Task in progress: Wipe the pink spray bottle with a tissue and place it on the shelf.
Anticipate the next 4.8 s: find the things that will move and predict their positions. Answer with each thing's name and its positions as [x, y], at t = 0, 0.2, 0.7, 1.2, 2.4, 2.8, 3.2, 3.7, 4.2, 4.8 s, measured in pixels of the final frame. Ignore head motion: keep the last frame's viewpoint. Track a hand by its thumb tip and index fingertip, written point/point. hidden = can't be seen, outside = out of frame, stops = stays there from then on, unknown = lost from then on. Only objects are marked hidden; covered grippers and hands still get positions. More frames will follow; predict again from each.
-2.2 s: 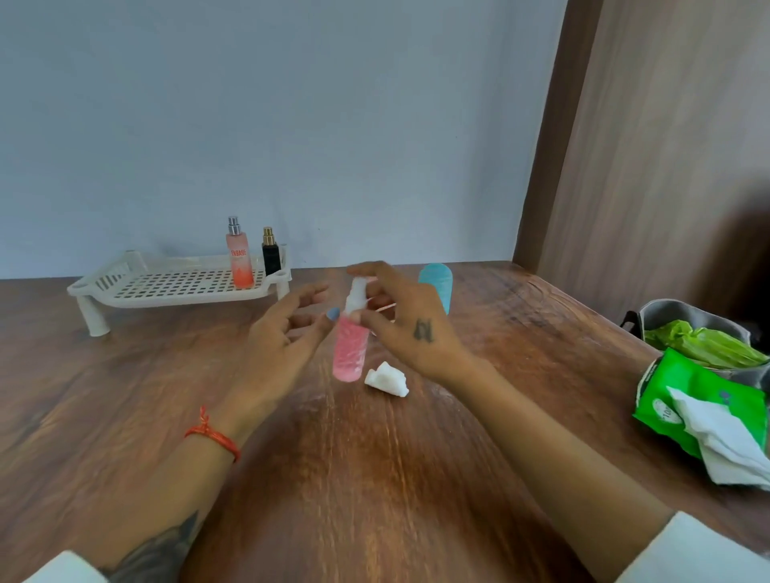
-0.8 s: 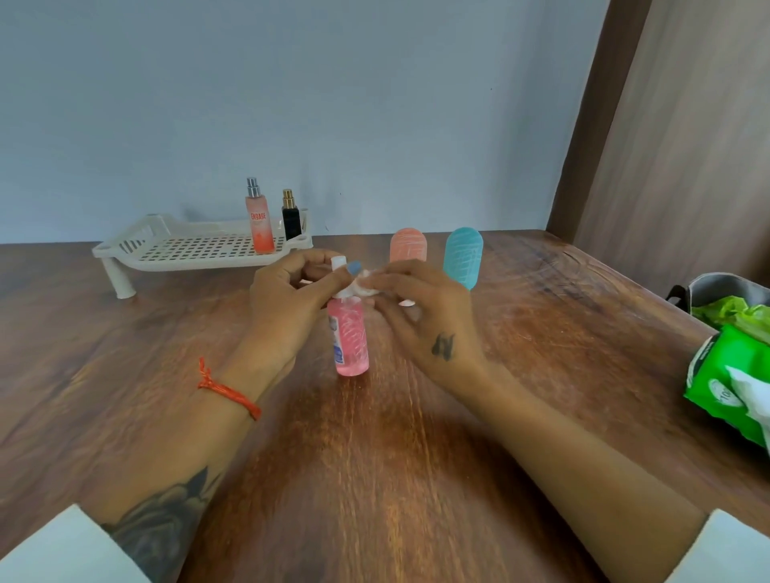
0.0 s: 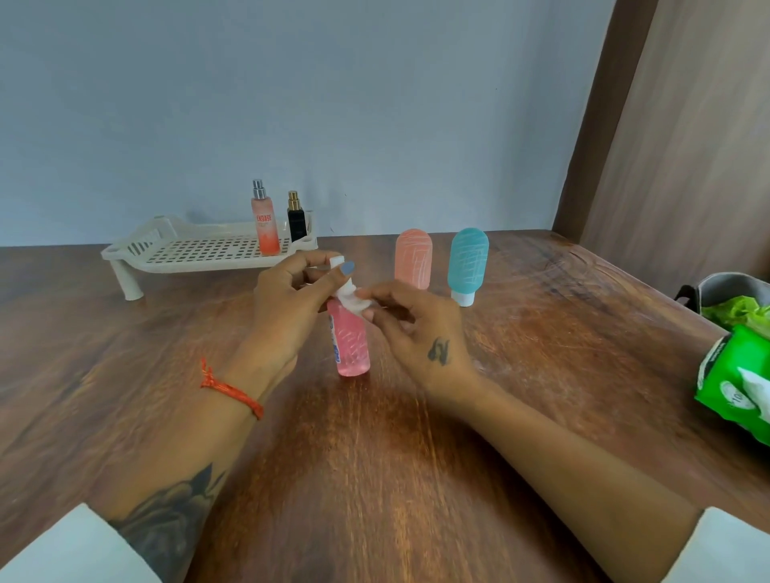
crumpled white tissue: [353, 299] [372, 317] [371, 313] [371, 318] [373, 315] [347, 322] [333, 329] [333, 339] [333, 340] [336, 315]
left hand: [348, 264]/[343, 251] [351, 265]/[352, 250] [349, 264]/[355, 249] [345, 262]/[352, 249] [344, 261]/[344, 253] [344, 262]/[336, 258] [344, 262]/[329, 255] [341, 260]/[327, 257] [337, 259]/[327, 257] [332, 260]/[334, 254]
right hand: [368, 305]/[360, 284] [372, 310]/[363, 297] [375, 310]/[358, 295] [370, 315]/[365, 307] [372, 308]/[375, 297] [363, 328]/[351, 316] [352, 335]/[336, 327] [358, 344]/[344, 337] [361, 338]/[345, 337] [357, 320]/[342, 295]

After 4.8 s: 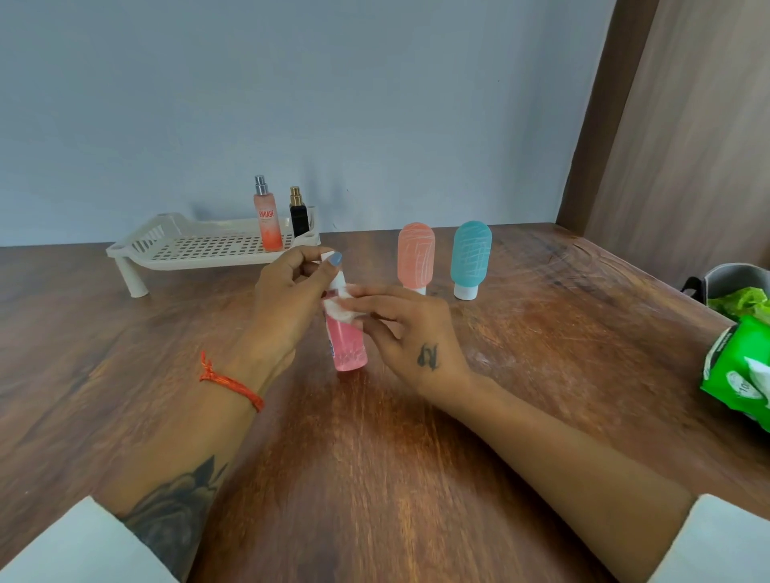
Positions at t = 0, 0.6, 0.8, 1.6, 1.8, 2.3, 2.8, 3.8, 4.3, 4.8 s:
crumpled white tissue: [339, 308] [348, 309] [354, 315] [336, 322] [354, 305] [357, 325] [361, 341] [347, 355] [361, 331] [355, 312]
left hand: [335, 253]/[337, 248] [342, 254]/[345, 249] [346, 255]/[338, 250] [355, 260]/[339, 255] [351, 260]/[333, 253] [336, 254]/[323, 249] [328, 254]/[319, 249] [328, 254]/[320, 249] [328, 257]/[331, 250] [328, 260]/[333, 249]
right hand: [361, 313]/[345, 289] [360, 315]/[355, 296] [364, 316]/[361, 298] [354, 330]/[341, 320] [369, 315]/[362, 303] [367, 330]/[360, 320] [373, 342]/[361, 334] [359, 356]/[344, 349] [372, 334]/[361, 327] [368, 316]/[357, 307]

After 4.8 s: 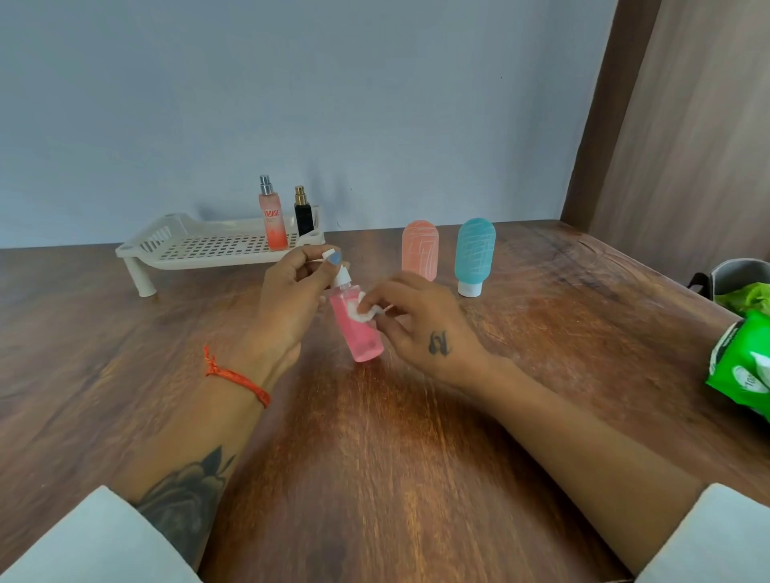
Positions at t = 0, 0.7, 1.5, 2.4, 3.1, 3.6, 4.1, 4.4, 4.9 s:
pink spray bottle with white nozzle: [351, 310] [352, 311] [358, 311] [362, 311] [366, 313] [365, 315] [361, 315] [359, 314] [369, 314]
crumpled white tissue: [360, 309] [356, 315] [381, 345] [384, 354] [364, 282] [363, 280] [372, 293] [375, 290] [372, 286]
left hand: [333, 257]/[337, 247] [333, 256]/[341, 245] [341, 254]/[352, 245] [350, 256]/[361, 243] [359, 259]/[367, 242] [358, 259]/[370, 241] [368, 266]/[372, 239] stops
right hand: [372, 313]/[362, 304] [371, 319]/[360, 313] [396, 345]/[381, 344] [401, 344]/[378, 344] [386, 286]/[374, 276] [378, 287]/[373, 287] [372, 294]/[370, 284] [384, 287]/[379, 283] [377, 283]/[377, 281]

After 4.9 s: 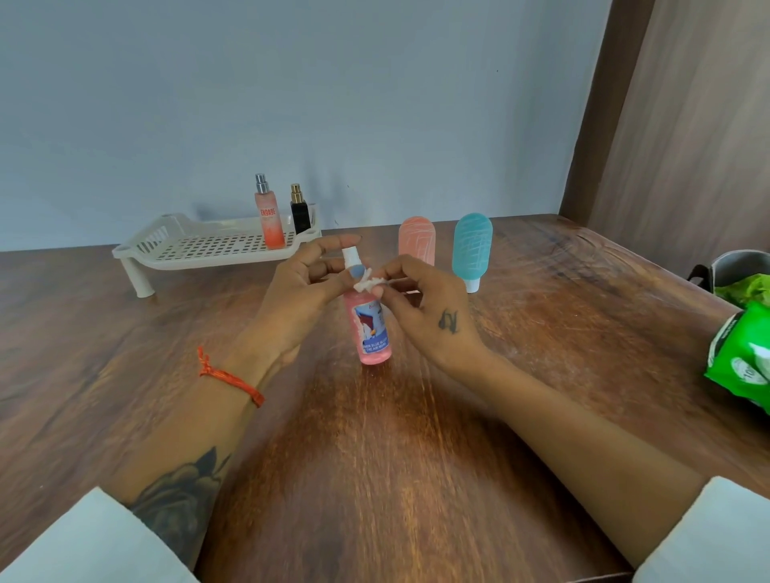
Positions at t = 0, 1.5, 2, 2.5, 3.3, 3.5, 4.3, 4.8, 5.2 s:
pink spray bottle with white nozzle: [366, 311] [348, 282] [345, 286] [356, 301] stops
crumpled white tissue: [368, 282] [392, 299] [391, 316] [392, 276] [362, 254] [354, 248] [364, 250] [399, 296] [410, 335]
left hand: [360, 268]/[361, 236] [331, 245]/[320, 222] [343, 251]/[335, 216] [377, 284]/[366, 229] [363, 294]/[330, 213] [360, 295]/[329, 215] [364, 297]/[329, 218] [368, 294]/[337, 217] [331, 253]/[316, 212]
right hand: [373, 280]/[373, 278] [393, 298]/[396, 295] [395, 313]/[391, 302] [394, 274]/[387, 255] [411, 289]/[379, 286] [396, 262]/[369, 261] [355, 234]/[347, 243] [404, 288]/[401, 289] [391, 300]/[396, 291]

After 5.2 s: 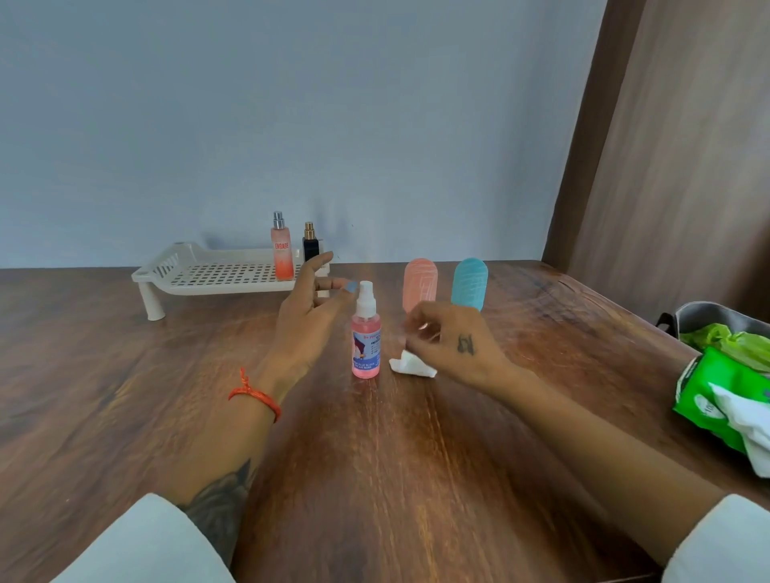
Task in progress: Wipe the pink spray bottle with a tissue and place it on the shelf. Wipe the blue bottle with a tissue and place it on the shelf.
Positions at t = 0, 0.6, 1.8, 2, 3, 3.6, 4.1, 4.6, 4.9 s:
pink spray bottle with white nozzle: [366, 333] [365, 334] [242, 232] [246, 240] hidden [260, 250] stops
blue squeeze bottle with white cap: [469, 288] [469, 288] [469, 288] [469, 288] [469, 288] [469, 288] [468, 291] [383, 306] [377, 327]
left hand: [348, 288]/[336, 251] [325, 271]/[306, 245] [224, 229]/[206, 216] [219, 233]/[202, 219] [262, 205]/[242, 175] [400, 297]/[386, 246] [388, 334]/[377, 281] [403, 358]/[372, 269] [396, 370]/[374, 271]
right hand: [400, 333]/[404, 325] [360, 332]/[348, 289] [244, 237]/[239, 210] [247, 245]/[241, 218] [271, 183]/[279, 157] [458, 253]/[468, 216] [461, 298]/[471, 257] [376, 314]/[387, 252] [366, 332]/[377, 277]

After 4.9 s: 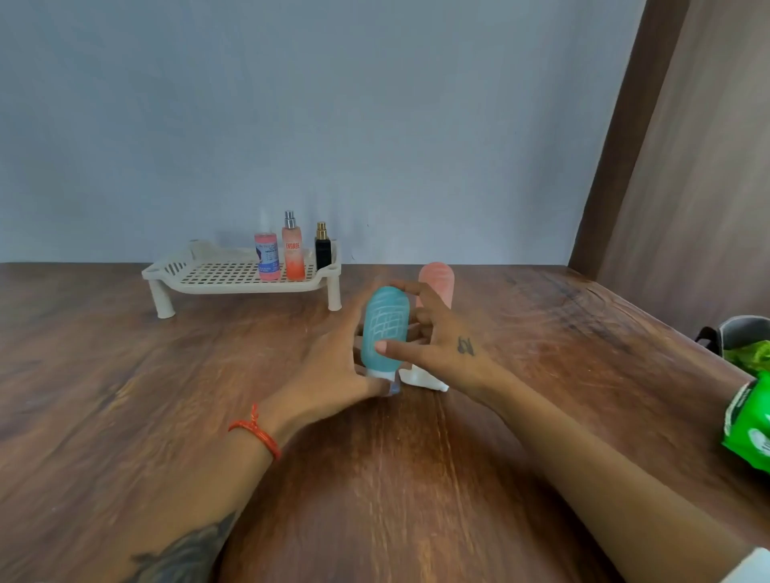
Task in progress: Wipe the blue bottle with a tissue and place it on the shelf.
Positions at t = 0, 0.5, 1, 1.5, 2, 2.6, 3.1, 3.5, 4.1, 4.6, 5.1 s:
crumpled white tissue: [423, 379] [416, 371] [371, 317] [371, 312] [378, 307] [381, 305] [401, 305] [373, 313] [375, 312] [366, 328] [414, 321]
left hand: [405, 383]/[385, 276] [406, 382]/[372, 281] [411, 389]/[385, 295] [413, 391]/[387, 294] [412, 391]/[389, 294] [415, 390]/[392, 292] [417, 389]/[390, 292] [411, 389]/[395, 293] [414, 387]/[392, 290] [409, 384]/[390, 292] [412, 384]/[386, 289]
right hand: [375, 341]/[388, 282] [414, 368]/[402, 362] [387, 358]/[371, 315] [382, 350]/[372, 310] [393, 326]/[383, 301] [396, 320]/[389, 296] [412, 307]/[405, 291] [388, 335]/[380, 307] [393, 324]/[381, 301] [382, 340]/[373, 320] [416, 311]/[415, 307]

